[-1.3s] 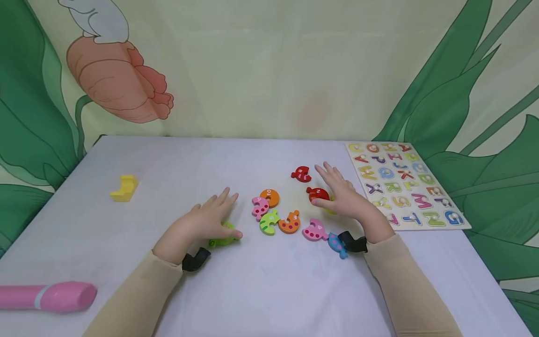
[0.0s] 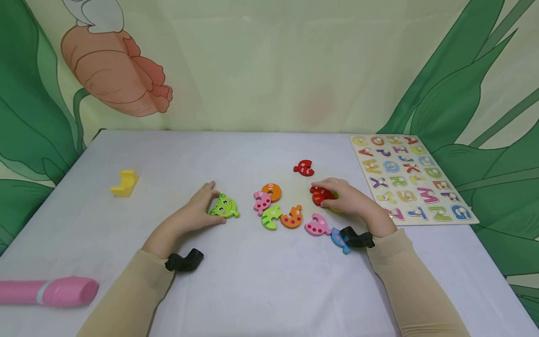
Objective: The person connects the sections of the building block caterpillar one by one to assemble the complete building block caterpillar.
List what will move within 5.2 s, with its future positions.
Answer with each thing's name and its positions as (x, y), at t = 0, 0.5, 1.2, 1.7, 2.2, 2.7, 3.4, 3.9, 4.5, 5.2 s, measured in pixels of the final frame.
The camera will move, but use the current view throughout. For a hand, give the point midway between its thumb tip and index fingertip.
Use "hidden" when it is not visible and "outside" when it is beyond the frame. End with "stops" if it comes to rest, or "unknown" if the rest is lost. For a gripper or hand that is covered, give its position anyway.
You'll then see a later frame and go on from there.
green caterpillar head block: (224, 207) (227, 202) (230, 200) stops
red caterpillar segment: (322, 196) (326, 192) (328, 190) (321, 197) (319, 198) (314, 197) (297, 204) (248, 214) (230, 215) (231, 213)
left hand: (224, 208) (225, 202) (232, 200) stops
right hand: (318, 194) (321, 193) (319, 194) (317, 196) (317, 197) (316, 197) (298, 203) (250, 215) (233, 213) (234, 212)

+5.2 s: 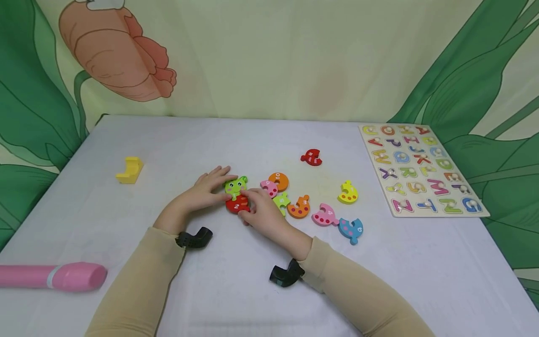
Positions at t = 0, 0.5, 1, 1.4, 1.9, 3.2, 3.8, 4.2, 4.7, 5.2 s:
orange spotted caterpillar segment: (299, 209) (299, 209) (299, 209) (299, 209) (299, 209) (248, 219) (245, 214) stops
right hand: (241, 202) (242, 203) (255, 192) (293, 195) (299, 207) (248, 216) (248, 215) (248, 215) (300, 186) (354, 213)

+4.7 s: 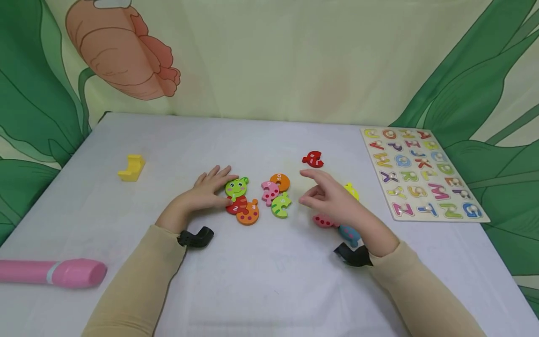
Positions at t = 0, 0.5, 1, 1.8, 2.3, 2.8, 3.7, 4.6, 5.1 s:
pink spotted caterpillar segment: (324, 221) (324, 221) (324, 221) (324, 216) (302, 207) (283, 198) (266, 193) (262, 196) (259, 199)
green striped caterpillar segment: (280, 205) (280, 205) (280, 205) (280, 205) (280, 205) (280, 205) hidden (294, 181) (295, 181)
pink spotted caterpillar segment: (270, 192) (270, 192) (270, 192) (270, 192) (270, 192) (270, 192) hidden (266, 173) (266, 174)
plain orange caterpillar tail block: (280, 182) (280, 182) (280, 182) (280, 182) (280, 182) (280, 182) (280, 177) (281, 171) (282, 171)
right hand: (303, 187) (355, 215) (351, 217) (321, 214) (299, 206) (282, 198) (269, 190) (264, 197) (261, 200)

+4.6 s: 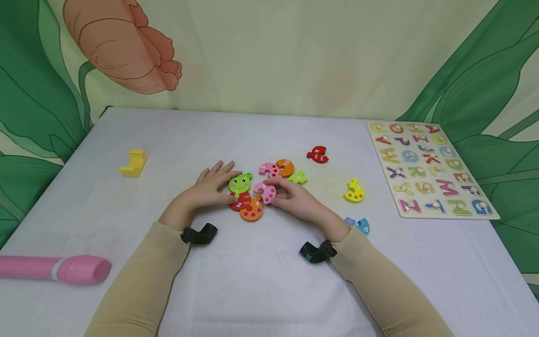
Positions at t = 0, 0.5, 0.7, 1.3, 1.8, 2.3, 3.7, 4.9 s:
green striped caterpillar segment: (298, 178) (299, 177) (299, 177) (299, 177) (296, 184) (295, 185) (277, 191) (275, 192)
right hand: (268, 194) (265, 197) (265, 198) (272, 194) (296, 184) (289, 187) (276, 190) (276, 193)

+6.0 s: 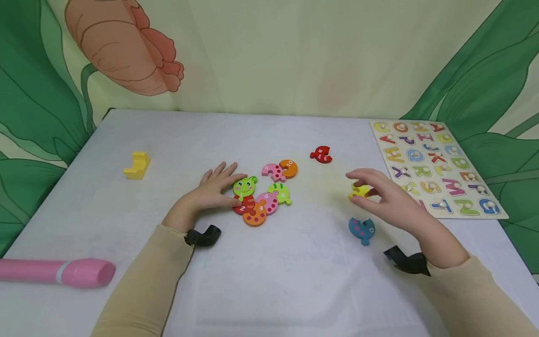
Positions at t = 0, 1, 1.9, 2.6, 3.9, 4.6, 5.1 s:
blue caterpillar segment: (362, 230) (361, 230) (366, 216) (305, 205) (291, 204) stops
right hand: (351, 189) (364, 235) (364, 216) (308, 202) (294, 203) (293, 207) (331, 187)

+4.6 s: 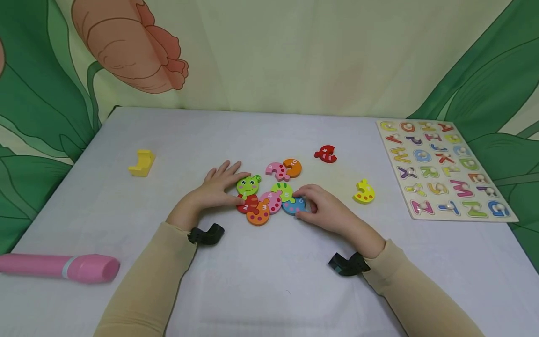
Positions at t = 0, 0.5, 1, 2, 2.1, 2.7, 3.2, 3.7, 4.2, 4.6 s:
yellow spotted caterpillar segment: (364, 194) (364, 194) (364, 193) (330, 198) (326, 200) (308, 216) stops
right hand: (297, 207) (335, 187) (360, 193) (325, 202) (322, 205) (309, 220) (307, 219) (309, 218) (309, 215) (296, 177)

